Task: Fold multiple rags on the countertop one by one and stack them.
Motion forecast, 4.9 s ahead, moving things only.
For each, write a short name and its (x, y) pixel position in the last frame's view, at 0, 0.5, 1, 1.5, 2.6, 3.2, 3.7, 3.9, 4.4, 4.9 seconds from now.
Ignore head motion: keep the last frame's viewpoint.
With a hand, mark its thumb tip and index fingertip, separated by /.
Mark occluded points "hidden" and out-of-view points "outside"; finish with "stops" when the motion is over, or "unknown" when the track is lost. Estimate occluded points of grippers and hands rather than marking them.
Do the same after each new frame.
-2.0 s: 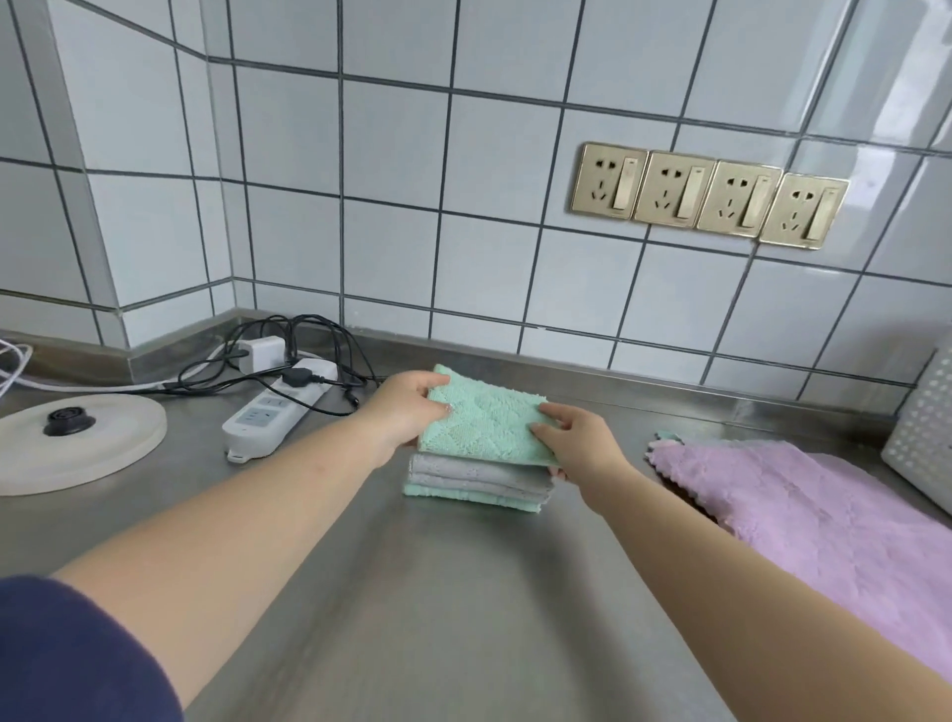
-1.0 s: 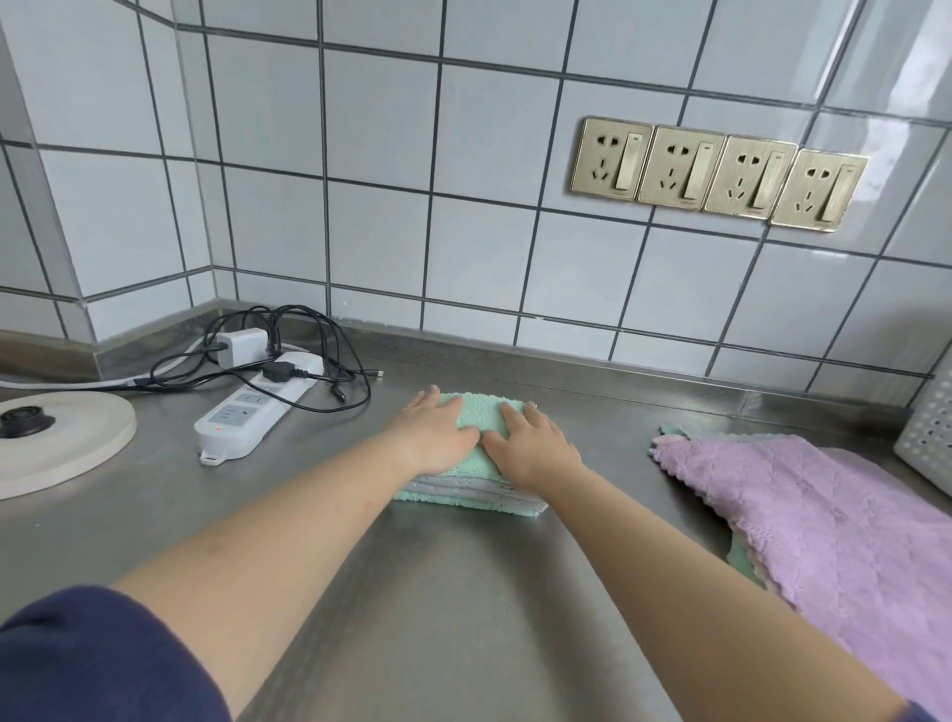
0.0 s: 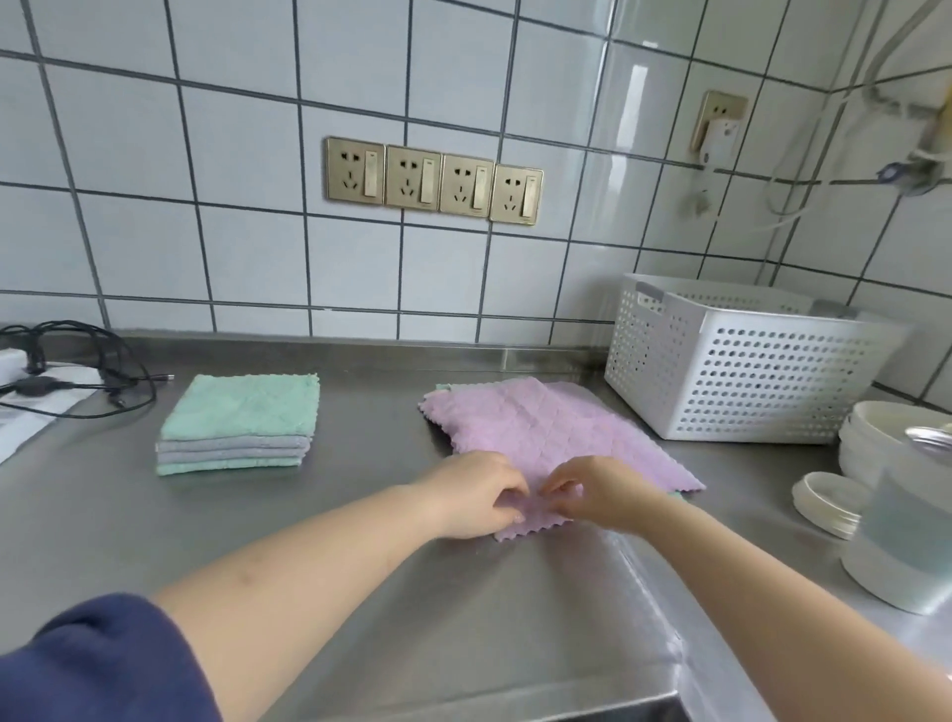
purple and gray two-sided rag: (553, 439) (552, 436) (541, 391) (469, 468) (427, 568) (420, 577) (430, 567) (427, 564) (390, 541) (386, 617)
left hand: (519, 512)/(525, 500) (522, 485)/(519, 489) (478, 364)/(491, 359) (321, 497)/(342, 490) (264, 527)/(263, 533) (375, 571)/(390, 521) (326, 581)/(307, 515) (329, 578)/(323, 521) outside (204, 682)/(221, 682)
right hand: (548, 501)/(538, 494) (559, 474)/(559, 476) (626, 418)/(600, 419) (590, 547)/(565, 536) (530, 539)/(552, 554) (377, 572)/(378, 535) (460, 588)/(484, 523) (457, 579)/(481, 518) (409, 565)/(381, 565) (438, 592)/(391, 598)

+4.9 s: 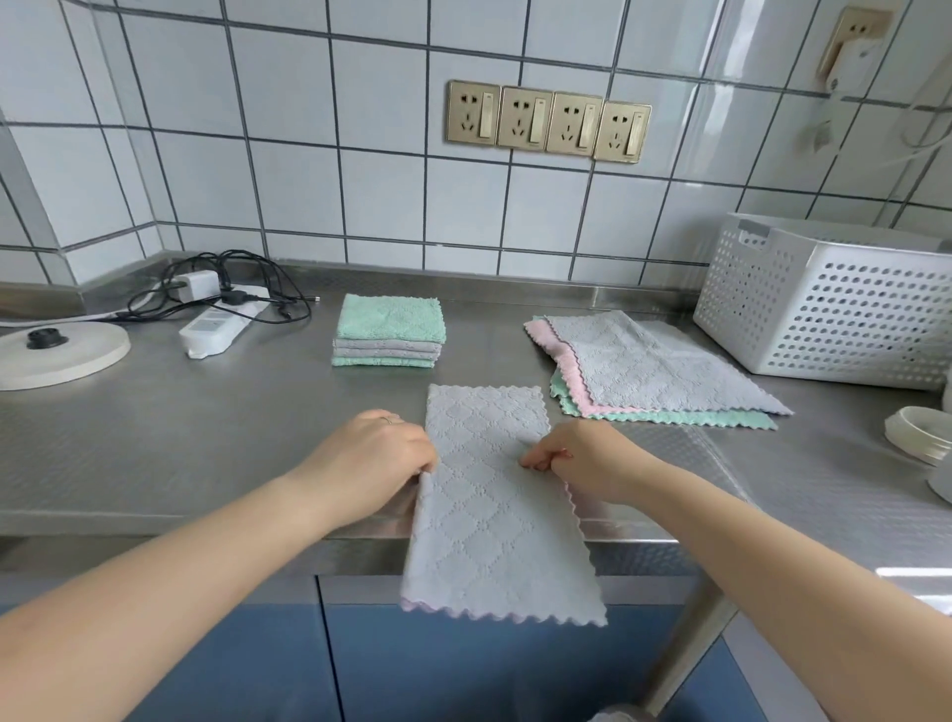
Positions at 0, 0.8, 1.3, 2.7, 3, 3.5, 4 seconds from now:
purple and gray two-sided rag: (491, 499) (492, 470) (496, 418) (486, 428) (484, 427) (478, 420) (421, 320)
left hand: (404, 486)/(414, 488) (419, 493)/(460, 473) (455, 407)/(440, 364) (476, 413)/(459, 381) (481, 414)/(455, 353) (466, 422)/(461, 370) (397, 315)/(382, 275)
right hand: (559, 455)/(520, 458) (553, 512)/(528, 503) (538, 408)/(545, 427) (498, 414)/(494, 387) (498, 413)/(493, 387) (496, 414)/(497, 385) (450, 324)/(450, 309)

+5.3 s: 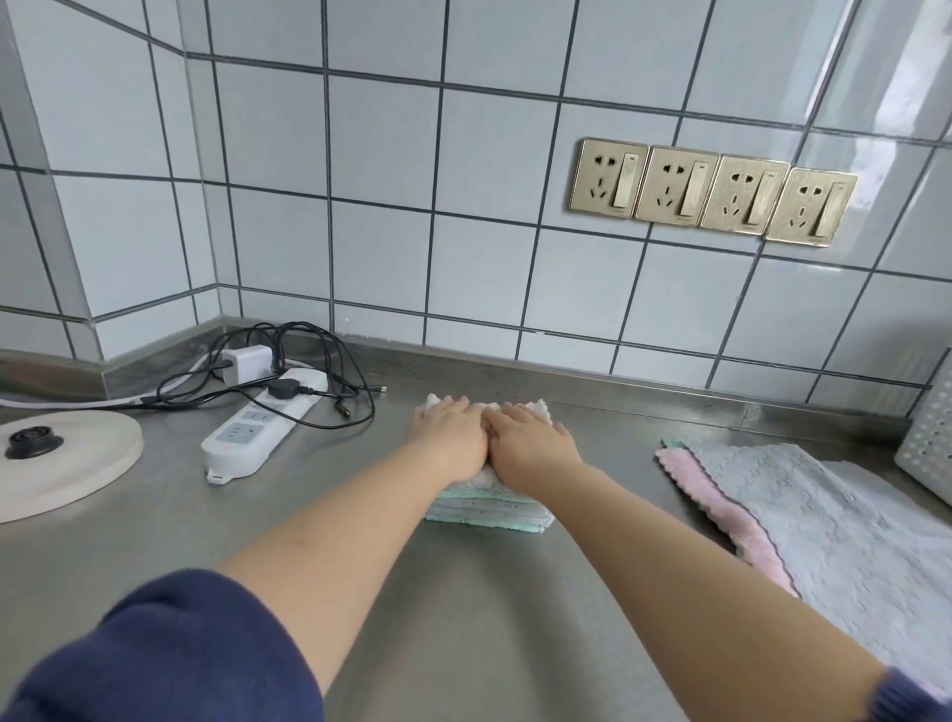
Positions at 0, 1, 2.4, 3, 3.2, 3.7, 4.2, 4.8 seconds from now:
purple and gray two-sided rag: (840, 543) (840, 543) (875, 521) (818, 597) (783, 688) outside outside outside
left hand: (475, 418)/(477, 401) (625, 448)/(637, 438) (866, 506)/(864, 514) (732, 627)/(715, 612) outside/(629, 715) outside (524, 628)/(532, 566) (546, 616)/(548, 539)
right hand: (496, 432)/(484, 414) (697, 476)/(700, 433) outside outside outside outside outside (906, 683)/(899, 622)

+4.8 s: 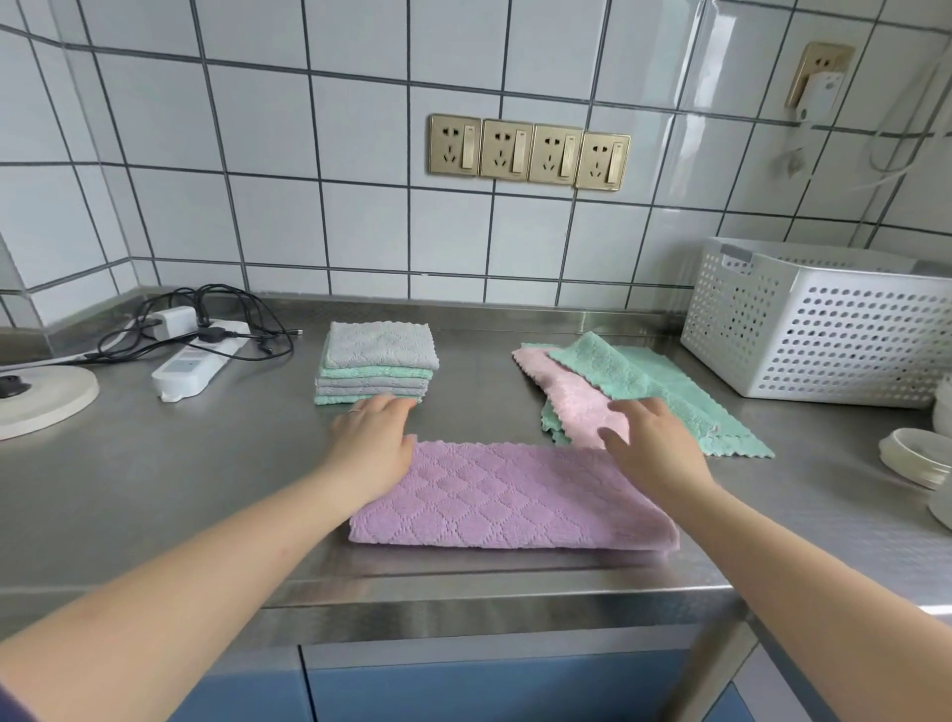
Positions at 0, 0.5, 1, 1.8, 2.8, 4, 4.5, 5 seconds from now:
purple and gray two-sided rag: (509, 496) (502, 490) (506, 497) (504, 523) (468, 544) (468, 466) (450, 469) (443, 466)
left hand: (409, 428)/(411, 391) (486, 483)/(475, 441) (457, 480)/(443, 439) (428, 543)/(435, 552) (382, 572)/(441, 526) (432, 440)/(415, 402) (441, 451)/(441, 424) (427, 425)/(434, 419)
right hand: (599, 426)/(608, 403) (495, 488)/(510, 452) (553, 491)/(571, 452) (547, 471)/(516, 481) (544, 572)/(502, 554) (505, 415)/(519, 382) (451, 448)/(463, 420) (453, 447)/(472, 418)

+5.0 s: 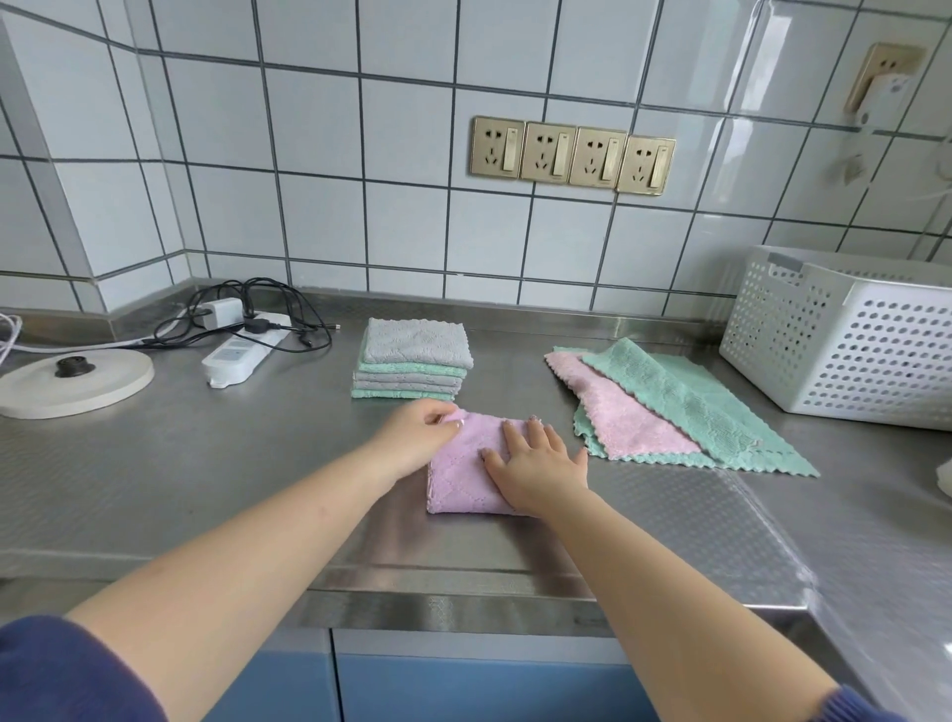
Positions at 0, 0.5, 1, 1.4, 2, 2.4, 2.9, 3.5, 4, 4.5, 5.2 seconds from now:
purple and gray two-sided rag: (476, 464) (480, 448) (437, 332) (416, 321) (417, 336) stops
pink and green two-sided rag: (662, 406) (662, 406) (662, 406) (662, 406) (662, 406) (662, 406) (662, 406) (648, 403) (651, 411) (650, 401) (610, 306)
left hand: (462, 423)/(469, 417) (457, 448)/(469, 406) (403, 324)/(400, 295) (389, 319)/(383, 298) (408, 307)/(420, 308) (408, 332)/(410, 318) (456, 320)/(471, 312) (632, 455)/(628, 441) (629, 430)/(628, 434) (599, 370)/(613, 375) (569, 217)/(571, 217)
right hand: (486, 446)/(505, 419) (493, 437)/(512, 409) (469, 322)/(474, 307) (441, 318)/(450, 307) (422, 317)/(413, 322) (418, 331)/(433, 322) (500, 340)/(498, 319) (678, 424)/(665, 421) (745, 407)/(744, 394) (713, 425)/(698, 416) (760, 261)/(728, 250)

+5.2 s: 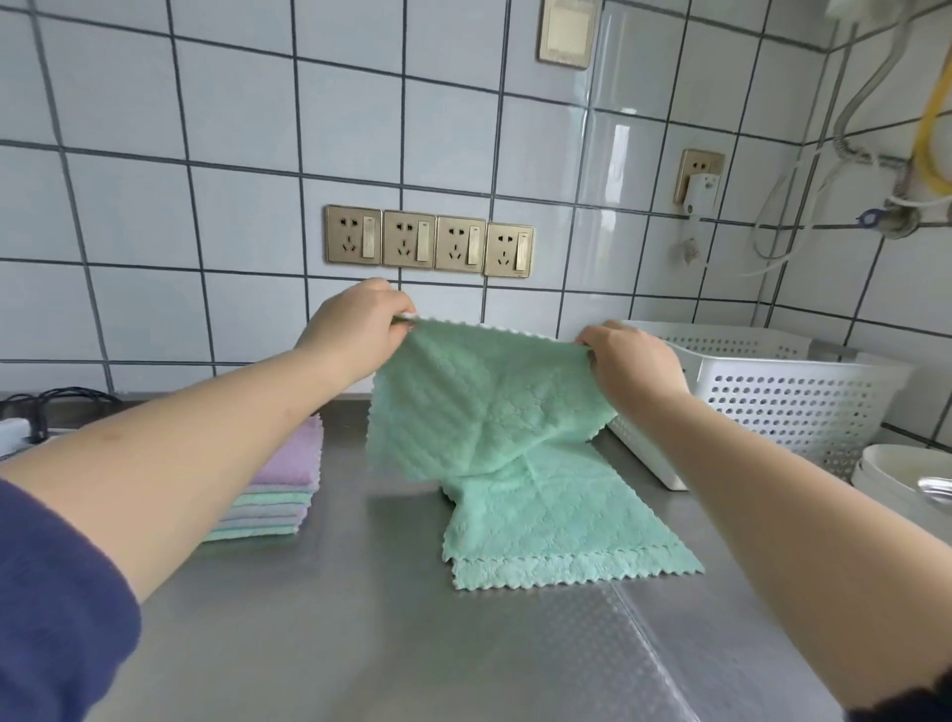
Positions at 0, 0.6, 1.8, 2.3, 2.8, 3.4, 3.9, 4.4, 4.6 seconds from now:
pink and green two-sided rag: (483, 395) (430, 556) (417, 636) (407, 636) (420, 638) (395, 622) (365, 720) outside outside
left hand: (405, 314)/(411, 313) (265, 642)/(270, 655) (266, 618)/(258, 612) (364, 647)/(379, 583) (333, 656)/(310, 583) outside outside/(235, 720) outside outside
right hand: (607, 350)/(578, 338) (539, 624)/(531, 614) (517, 583)/(510, 554) (386, 638)/(381, 587) (451, 641)/(481, 573) (400, 621)/(374, 623) (416, 664)/(377, 674) outside outside

